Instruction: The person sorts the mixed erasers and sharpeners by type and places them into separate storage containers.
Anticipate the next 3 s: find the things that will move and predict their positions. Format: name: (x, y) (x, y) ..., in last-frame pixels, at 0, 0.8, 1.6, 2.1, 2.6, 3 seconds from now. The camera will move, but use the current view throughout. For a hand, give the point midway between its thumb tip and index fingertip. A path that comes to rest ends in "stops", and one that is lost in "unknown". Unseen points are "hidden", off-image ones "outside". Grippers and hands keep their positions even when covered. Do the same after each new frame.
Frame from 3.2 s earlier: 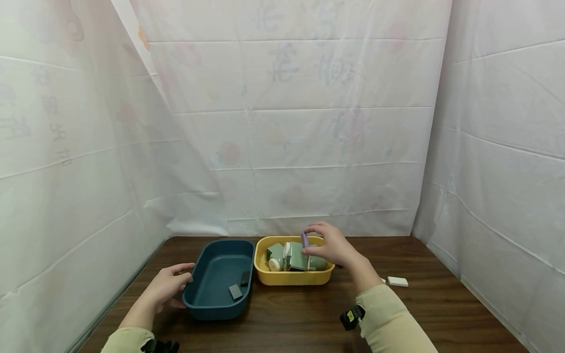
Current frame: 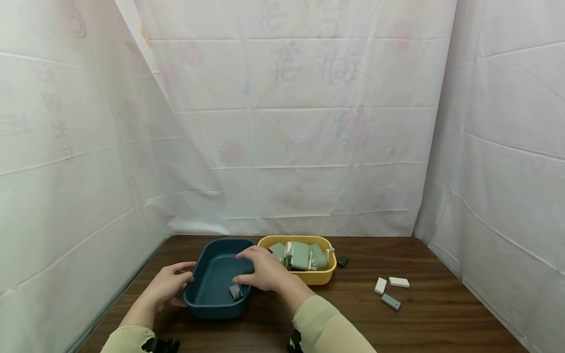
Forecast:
right hand: (225, 271) (230, 267) (249, 257) (260, 254) (276, 248) (288, 246)

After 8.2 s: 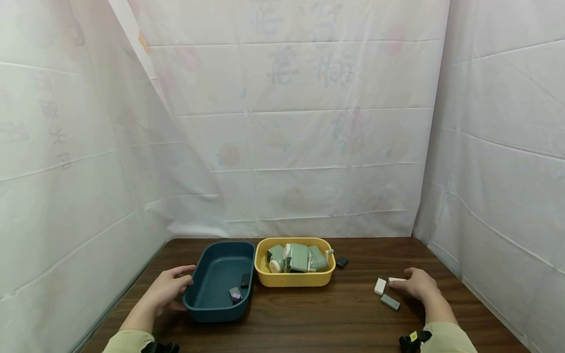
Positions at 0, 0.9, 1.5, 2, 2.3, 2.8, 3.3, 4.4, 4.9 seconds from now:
white eraser: (397, 282) (398, 282) (397, 282) (395, 281) (393, 278) (390, 273) (387, 267) (369, 256) (354, 252)
right hand: (392, 280) (393, 285) (394, 286) (392, 286) (390, 283) (387, 277) (384, 272) (364, 261) (350, 257)

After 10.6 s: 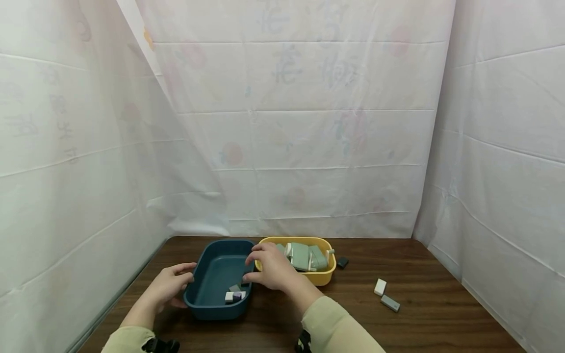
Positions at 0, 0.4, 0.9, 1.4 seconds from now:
right hand: (236, 275) (246, 268) (262, 263) (278, 258)

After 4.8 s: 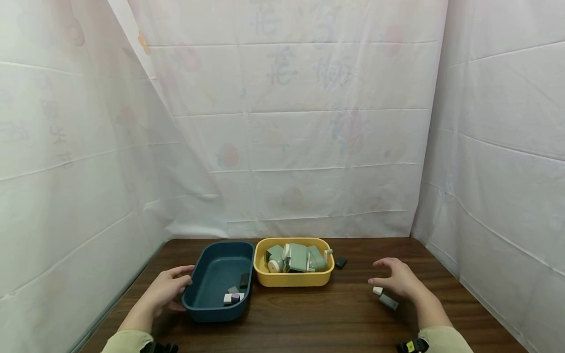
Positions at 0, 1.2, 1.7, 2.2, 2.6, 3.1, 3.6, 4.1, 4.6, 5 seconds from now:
gray eraser: (388, 302) (388, 302) (389, 302) (388, 302) (387, 301) (388, 297) (389, 295) (388, 290) (384, 286) (381, 280)
right hand: (365, 275) (377, 295) (379, 301) (380, 303) (381, 303) (382, 299) (382, 295) (382, 292) (379, 286) (375, 282)

